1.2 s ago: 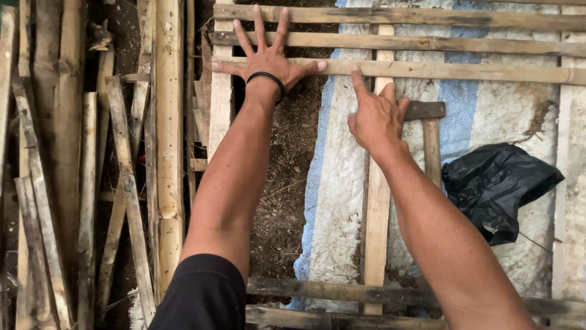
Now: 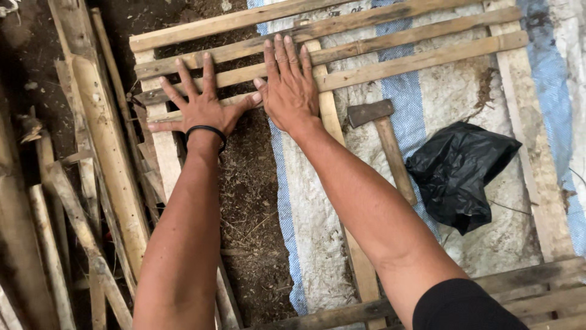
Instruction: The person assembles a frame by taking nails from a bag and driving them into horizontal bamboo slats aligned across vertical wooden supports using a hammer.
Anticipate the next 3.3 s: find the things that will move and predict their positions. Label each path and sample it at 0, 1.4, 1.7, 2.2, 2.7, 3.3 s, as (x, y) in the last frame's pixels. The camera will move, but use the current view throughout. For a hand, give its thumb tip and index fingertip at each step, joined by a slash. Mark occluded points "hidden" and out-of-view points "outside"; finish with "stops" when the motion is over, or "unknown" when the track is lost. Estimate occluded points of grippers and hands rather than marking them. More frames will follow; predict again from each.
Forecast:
right hand: (257, 78)/(270, 40) (378, 284)/(386, 259) (359, 314)/(366, 291) outside/(356, 308) (307, 320)/(314, 288) (303, 321)/(316, 282)

